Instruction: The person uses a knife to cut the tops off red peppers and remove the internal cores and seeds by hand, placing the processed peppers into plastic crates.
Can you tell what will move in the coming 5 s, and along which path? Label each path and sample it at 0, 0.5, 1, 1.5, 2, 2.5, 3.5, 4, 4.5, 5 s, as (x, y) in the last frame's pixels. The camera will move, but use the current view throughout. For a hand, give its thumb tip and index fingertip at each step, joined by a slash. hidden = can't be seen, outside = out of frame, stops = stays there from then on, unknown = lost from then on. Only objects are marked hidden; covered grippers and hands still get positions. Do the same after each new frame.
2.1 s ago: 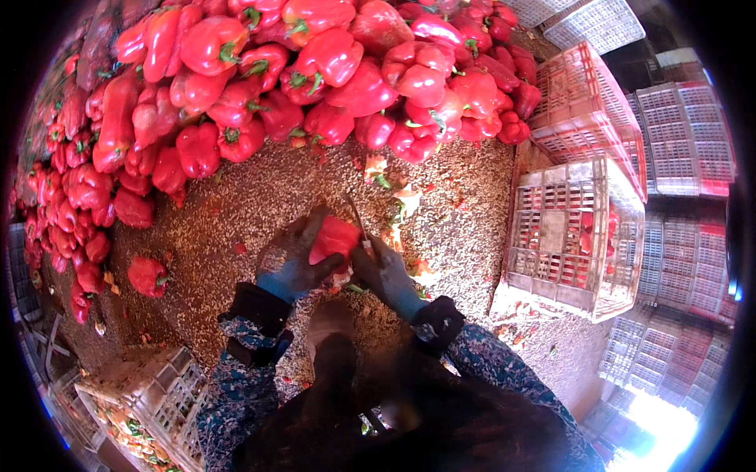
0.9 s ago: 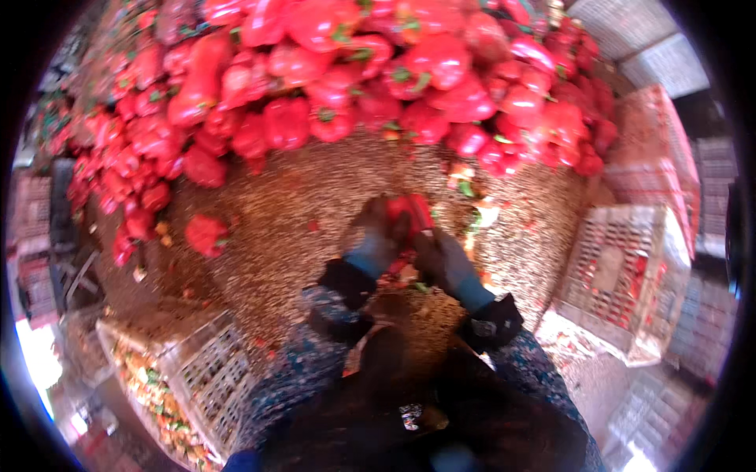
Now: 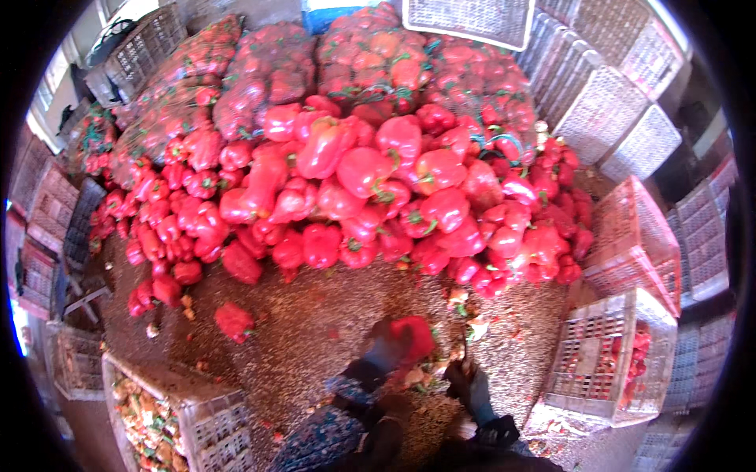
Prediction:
curved knife: (465, 349) (432, 330) (441, 337) (461, 319) (461, 344) (457, 348) (469, 352) (484, 362) (455, 376) (456, 375)
red bell pepper: (411, 339) (411, 333) (414, 339) (427, 354) (426, 366) (447, 376) (432, 357) (457, 373) (443, 381) (439, 380)
left hand: (409, 331)/(389, 316) (412, 343)/(398, 319) (410, 355)/(402, 324) (426, 376)/(419, 329) (421, 379)/(423, 342) (462, 389)/(463, 346) (432, 372)/(421, 341) (442, 389)/(442, 364) (446, 385)/(456, 367) (438, 378)/(449, 362)
right hand: (444, 371)/(446, 361) (420, 348)/(431, 323) (432, 346)/(435, 325) (454, 332)/(454, 334) (448, 358)/(442, 363) (442, 383)/(433, 386) (454, 362)/(437, 375) (463, 391)/(461, 387) (438, 403)/(435, 397) (441, 400)/(437, 402)

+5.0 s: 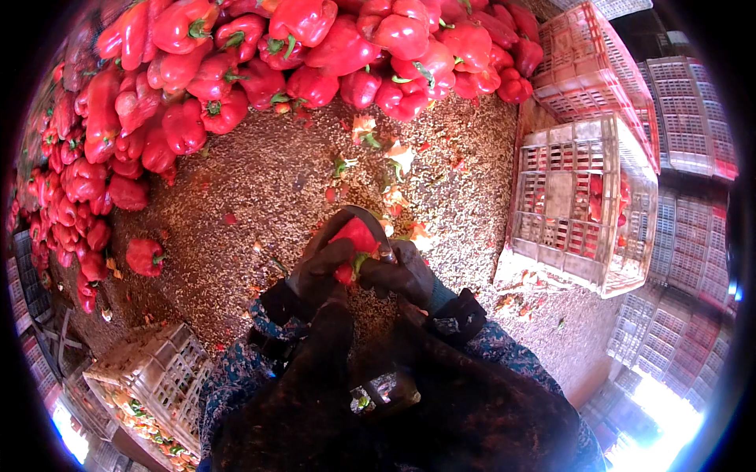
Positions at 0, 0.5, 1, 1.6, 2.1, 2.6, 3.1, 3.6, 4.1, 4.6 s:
curved knife: (378, 232) (388, 215) (393, 211) (413, 221) hidden hidden hidden (477, 225) (446, 216) (374, 210)
red bell pepper: (356, 244) (354, 236) (352, 230) (345, 243) (365, 251) (662, 219) hidden hidden hidden hidden
red bell pepper: (144, 256) (144, 256) (144, 256) (144, 256) (144, 256) (144, 256) (144, 256) (152, 254) (328, 208) (333, 199)
left hand: (346, 246)/(366, 216) (335, 230)/(347, 201) (347, 246)/(322, 199) (312, 226)/(352, 226) (332, 245)/(364, 250) (356, 248)/(346, 224) (404, 271)/(406, 253) (146, 244)/(132, 244) (319, 219)/(329, 185) (328, 200)/(306, 179)
right hand: (365, 272)/(364, 274) (366, 255)/(364, 258) (369, 256)/(367, 258) (390, 227)/(396, 203) (372, 242)/(372, 223) (647, 242)/(640, 233) (447, 258)/(428, 251) (459, 237)/(450, 231) (434, 231)/(427, 225) (372, 231)/(372, 237)

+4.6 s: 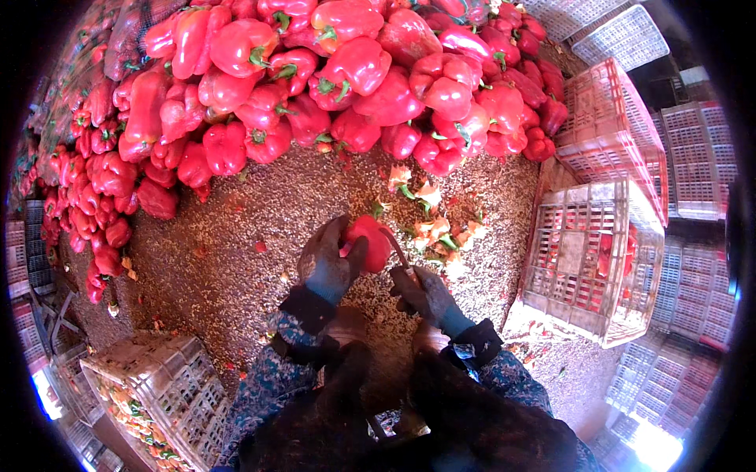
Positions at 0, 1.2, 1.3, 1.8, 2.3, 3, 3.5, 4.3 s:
curved knife: (402, 257) (395, 278) (394, 282) (387, 286) (388, 242) (424, 226) (410, 255) (435, 263)
red bell pepper: (366, 243) (372, 250) (371, 250) (368, 247) (370, 255) (374, 270) (396, 277) (409, 293)
left hand: (361, 243)/(341, 220) (374, 250)/(357, 227) (372, 249)/(353, 226) (369, 251)/(340, 224) (380, 277)/(345, 235) (376, 300)/(366, 250) (394, 299)/(377, 256) (399, 324)/(392, 270)
right hand: (398, 277)/(396, 281) (391, 297)/(391, 304) (391, 298)/(388, 305) (390, 309)/(397, 312) (373, 272)/(377, 248) (412, 251)/(416, 255) (392, 282)/(388, 290) (409, 296)/(406, 304)

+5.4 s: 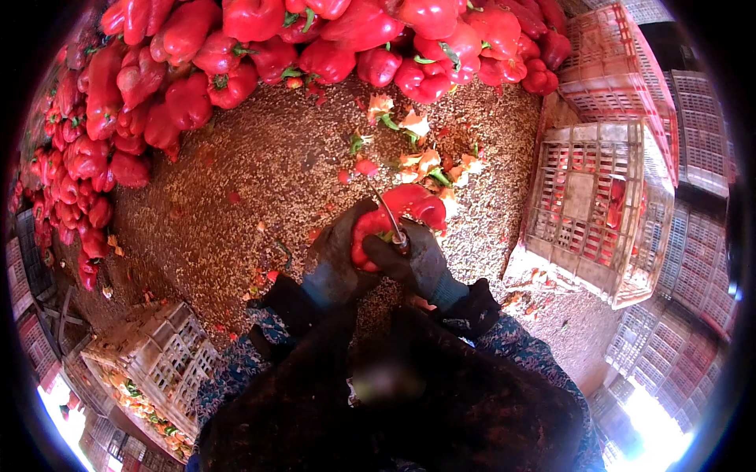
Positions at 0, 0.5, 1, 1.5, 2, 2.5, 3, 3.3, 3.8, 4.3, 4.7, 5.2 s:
curved knife: (391, 218) (399, 241) (404, 209) (384, 219) (365, 229) (397, 200) (525, 217) (694, 268) (435, 193) (602, 254) (667, 289) (545, 202)
red bell pepper: (392, 222) (386, 242) (368, 244) (352, 248) (346, 258) (354, 250) (330, 234) (342, 238) (402, 230) (538, 238) (645, 221) hidden
red bell pepper: (359, 24) (359, 24) (359, 24) (359, 24) (359, 24) (359, 24) (359, 24) (359, 24) (359, 24) (359, 24) (359, 24) (380, 14)
left hand: (384, 263)/(369, 209) (381, 294)/(381, 238) (370, 273)/(366, 233) (332, 261)/(349, 234) (321, 258)/(350, 235) (337, 267)/(355, 239) (336, 244)/(331, 207) (355, 254)/(356, 222) (414, 226)/(403, 182) (369, 171)/(363, 143) (395, 167)/(393, 137) (437, 49)/outside
right hand: (370, 246)/(368, 243) (383, 275)/(377, 261) (384, 248)/(387, 237) (458, 190)/(479, 159) (382, 241)/(381, 217) (391, 251)/(387, 255) (488, 234)/(492, 232) (678, 252)/(675, 252) (420, 240)/(414, 237) (550, 250)/(528, 237) (645, 276)/(655, 251) (525, 218)/(502, 204)

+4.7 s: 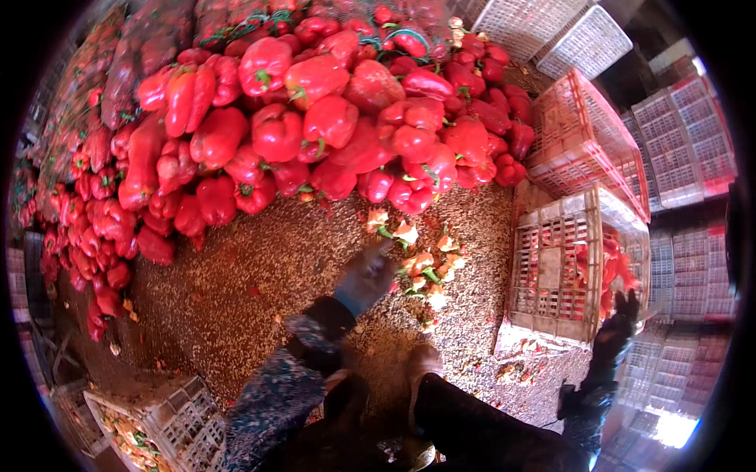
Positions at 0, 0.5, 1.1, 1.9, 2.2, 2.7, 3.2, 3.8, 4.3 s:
curved knife: (647, 316) (515, 281) (406, 283) (406, 310) (421, 310) (432, 314) (395, 331) (377, 319) (382, 329)
red bell pepper: (364, 146) (375, 136) (375, 295) (393, 299) (406, 303) (404, 309) (370, 327) (362, 315) (362, 314)
left hand: (391, 269)/(389, 245) (420, 170)/(416, 106) (371, 310)/(360, 286) (390, 308)/(376, 286) (399, 307)/(387, 292) (394, 315)/(391, 298) (362, 338)/(347, 315) (358, 321)/(344, 303) (354, 317)/(339, 302)
right hand: (622, 314)/(630, 290) (499, 298)/(480, 290) (398, 304)/(399, 284) (409, 340)/(406, 331) (418, 334)/(412, 336) (430, 330)/(421, 341) (401, 357)/(395, 354) (386, 344)/(386, 348) (385, 346)/(390, 354)

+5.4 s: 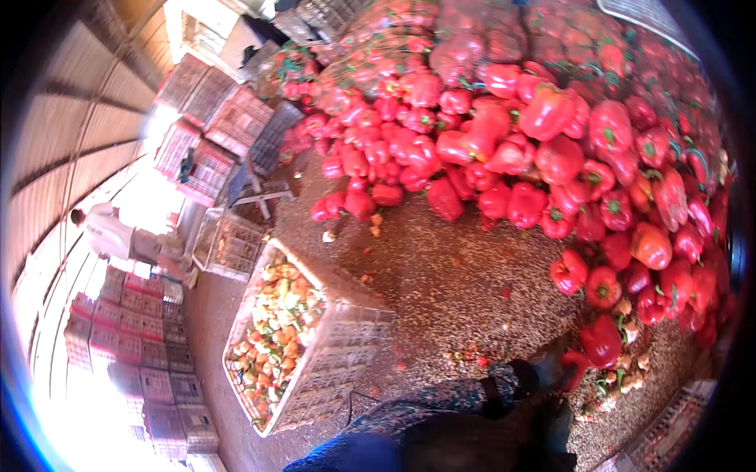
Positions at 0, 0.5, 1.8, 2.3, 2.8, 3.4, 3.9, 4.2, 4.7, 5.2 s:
curved knife: hidden hidden (572, 394) (596, 386) (617, 389) (577, 373) (552, 391) (534, 397) (585, 413) (598, 396)
red bell pepper: (573, 369) (564, 367) (561, 376) (552, 387) (587, 391) (573, 386) (565, 392) (553, 403) (563, 404) (579, 392)
left hand: (568, 364)/(566, 347) (572, 366)/(576, 339) (556, 391)/(568, 359) (547, 391)/(560, 364) (558, 366)/(563, 337) (573, 389)/(581, 373) (559, 403)/(567, 390) (553, 409)/(561, 400) (564, 402)/(572, 390) (562, 405)/(570, 386)
right hand: (551, 396)/(551, 400) (568, 400)/(582, 389) (561, 393)/(579, 377) (577, 397)/(581, 393) (593, 398)/(589, 405) (577, 395)/(596, 378) (565, 412)/(579, 386) (551, 416)/(559, 397) (585, 412)/(585, 402) (575, 407)/(587, 397)

